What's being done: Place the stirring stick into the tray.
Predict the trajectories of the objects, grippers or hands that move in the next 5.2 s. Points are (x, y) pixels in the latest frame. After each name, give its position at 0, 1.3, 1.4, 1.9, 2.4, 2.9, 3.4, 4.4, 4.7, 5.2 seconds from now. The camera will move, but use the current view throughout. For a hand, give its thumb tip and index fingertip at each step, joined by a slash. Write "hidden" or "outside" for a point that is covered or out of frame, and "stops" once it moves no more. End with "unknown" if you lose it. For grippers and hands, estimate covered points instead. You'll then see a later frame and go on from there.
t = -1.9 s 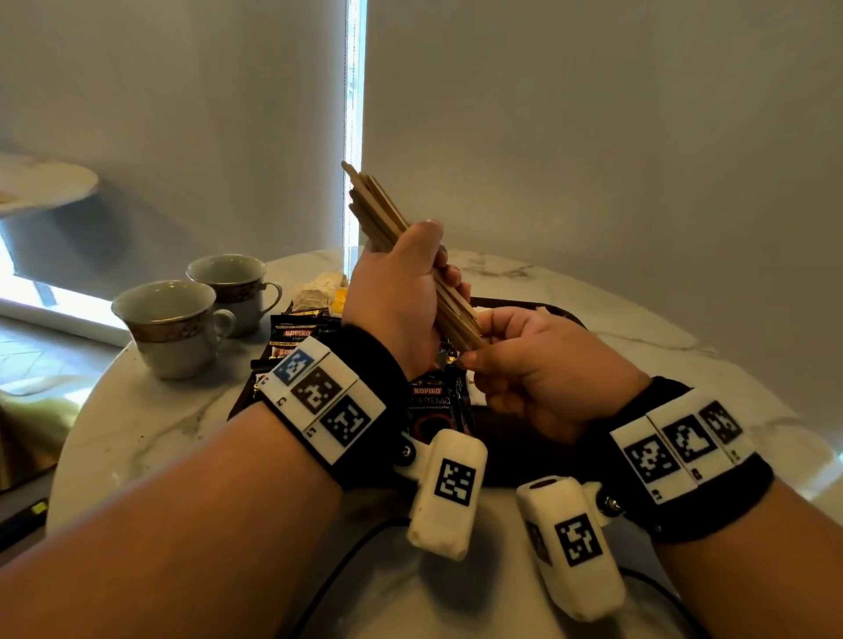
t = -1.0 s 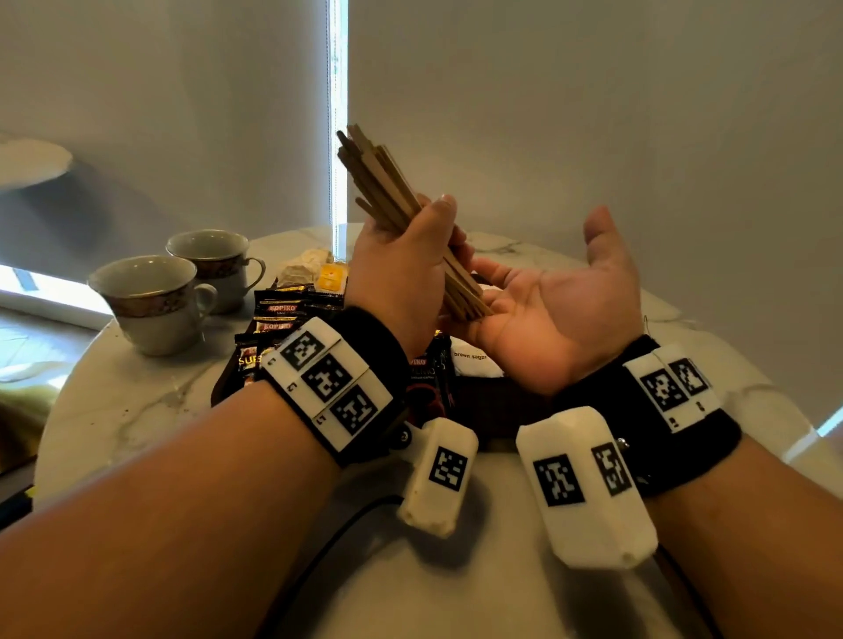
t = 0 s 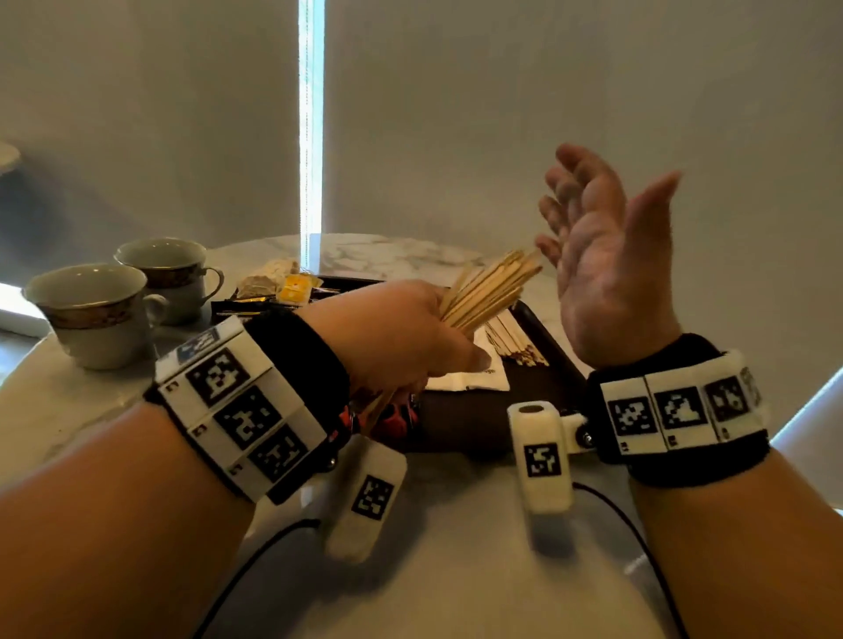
bundle of wooden stirring sticks: (448, 323) (469, 315) (466, 308) (452, 287) (461, 299) (462, 295) (470, 319) (371, 214) (393, 223) (423, 245)
left hand: (496, 353)/(472, 346) (501, 336)/(496, 305) (499, 326)/(489, 307) (493, 309)/(483, 298) (493, 328)/(491, 309) (467, 316)/(485, 297) (471, 340)/(487, 328) (426, 172)/(408, 195) (447, 202)/(427, 222) (461, 262)/(443, 261)
right hand: (675, 175)/(544, 138) (494, 260)/(458, 233) (483, 256)/(458, 235) (476, 258)/(446, 239) (460, 252)/(470, 274) (459, 238)/(470, 271) (613, 210)/(475, 167) (527, 220)/(404, 284) (537, 215)/(398, 264) (617, 185)/(489, 213)

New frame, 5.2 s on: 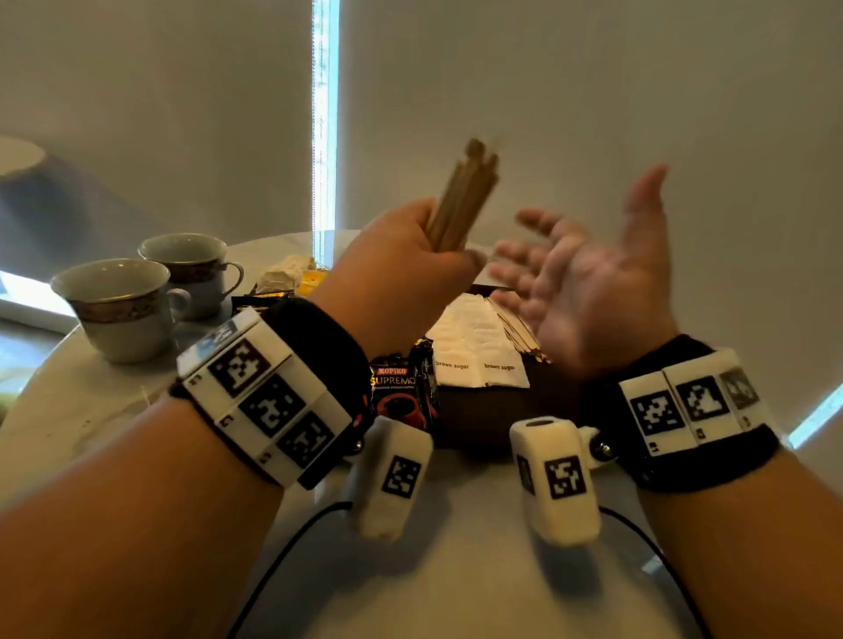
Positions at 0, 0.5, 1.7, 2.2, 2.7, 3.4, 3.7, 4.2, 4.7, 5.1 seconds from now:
bundle of wooden stirring sticks: (445, 237) (484, 307) (484, 309) (477, 299) (396, 206) (428, 228) (470, 288) (487, 313) stops
left hand: (483, 254)/(465, 254) (479, 325)/(491, 314) (484, 321)/(495, 312) (480, 317)/(489, 313) (447, 170)/(436, 193) (479, 216)/(462, 229) (475, 307)/(486, 301) (481, 322)/(493, 325) (497, 341)/(493, 317) (474, 326)/(495, 316)
right hand: (648, 174)/(511, 205) (697, 181)/(539, 135) (652, 198)/(502, 159) (630, 204)/(505, 168) (555, 205)/(429, 269) (575, 192)/(433, 254) (715, 165)/(571, 131) (522, 209)/(481, 195) (477, 250)/(471, 223) (680, 180)/(522, 160)

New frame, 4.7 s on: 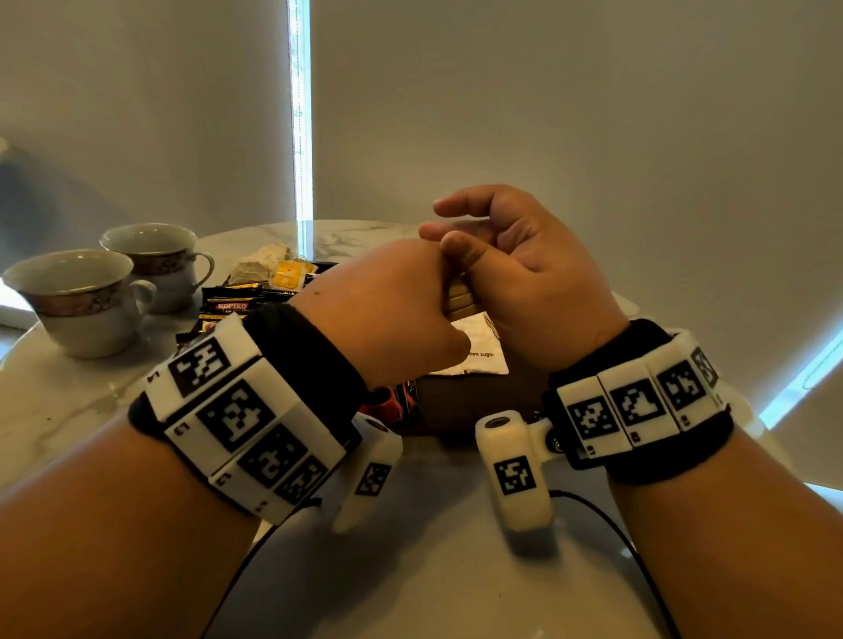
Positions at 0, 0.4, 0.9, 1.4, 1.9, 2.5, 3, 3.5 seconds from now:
bundle of wooden stirring sticks: (457, 298) (454, 295) (380, 190) (394, 201) (387, 202) (442, 247) (436, 315) (541, 262)
left hand: (470, 327)/(465, 302) (447, 312)/(466, 301) (437, 180)/(415, 174) (446, 178)/(422, 178) (433, 179)/(420, 198) (503, 243)/(479, 248) (416, 134)/(465, 184) (352, 145)/(384, 170)
right hand: (446, 234)/(439, 206) (636, 153)/(491, 141) (560, 169)/(460, 240) (538, 184)/(397, 250) (443, 247)/(399, 264) (431, 319)/(434, 310) (415, 372)/(424, 356) (509, 280)/(514, 284)

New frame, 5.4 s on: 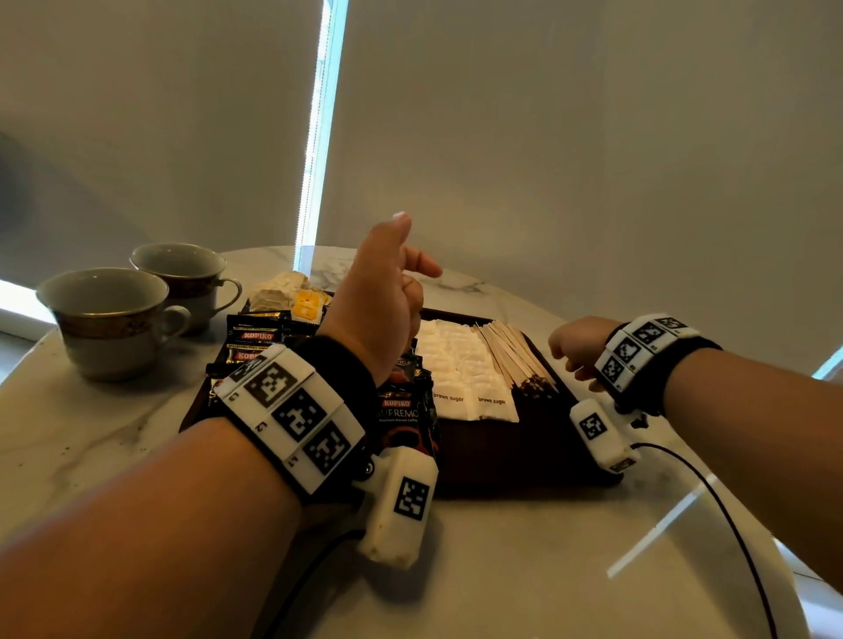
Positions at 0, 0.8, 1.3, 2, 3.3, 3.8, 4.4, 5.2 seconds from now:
dark tray with sachets: (411, 382) (415, 369) (427, 352) (379, 300) (373, 289) stops
teacup with patterned rim: (107, 323) (107, 323) (107, 323) (107, 323) (107, 323) (107, 323) (107, 323) (124, 296)
teacup with patterned rim: (180, 283) (180, 283) (180, 283) (180, 283) (180, 283) (180, 283) (180, 283) (213, 279)
left hand: (408, 211)/(442, 265) (564, 443)/(560, 471) (514, 413)/(512, 423) (401, 310)/(387, 315) (367, 296)/(370, 299) (301, 232)/(322, 242) (189, 307)/(215, 314) (202, 287)/(221, 300)
right hand: (560, 347)/(561, 358) (605, 437)/(610, 442) (588, 419)/(596, 426) (509, 357)/(505, 354) (495, 340)/(491, 339) (447, 283)/(440, 290) (263, 288)/(250, 301) (240, 294)/(227, 302)

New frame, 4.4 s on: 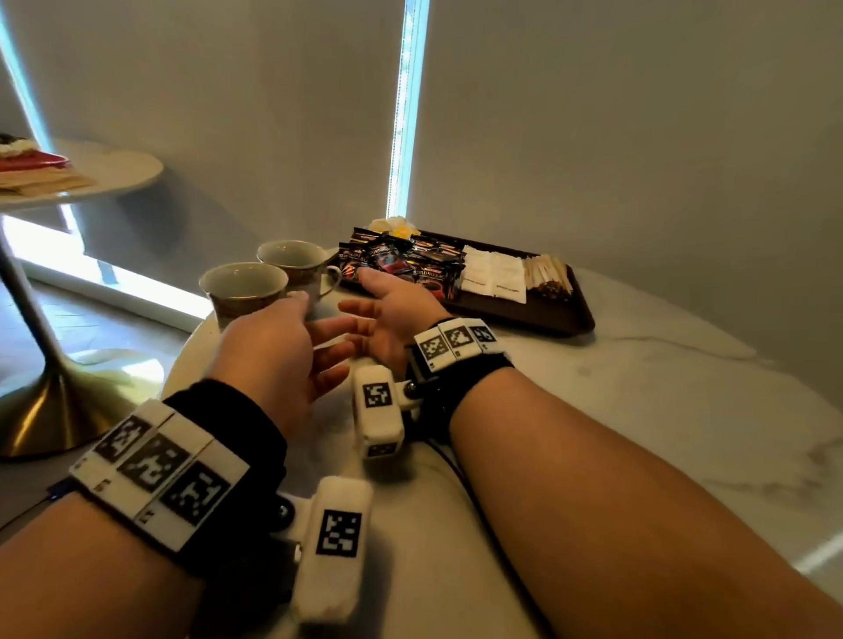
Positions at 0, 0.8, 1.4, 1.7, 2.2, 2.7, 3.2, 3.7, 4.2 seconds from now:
teacup with patterned rim: (245, 291) (256, 285) (522, 191) (630, 245) (656, 296) (648, 292) (656, 290) stops
teacup with patterned rim: (294, 269) (320, 269) (699, 250) (720, 295) (706, 306) (700, 306) stops
left hand: (302, 291)/(322, 298) (312, 275)/(327, 286) (528, 200)/(516, 207) (620, 254)/(626, 265) (649, 297)/(656, 306) (656, 297)/(643, 307) (662, 304)/(663, 300) (668, 304)/(649, 292) (657, 306)/(669, 301)
right hand: (360, 275)/(349, 288) (341, 281)/(332, 289) (715, 267)/(695, 268) (730, 312)/(708, 307) (710, 317)/(700, 315) (696, 312)/(690, 314) (696, 318)/(693, 316) stops

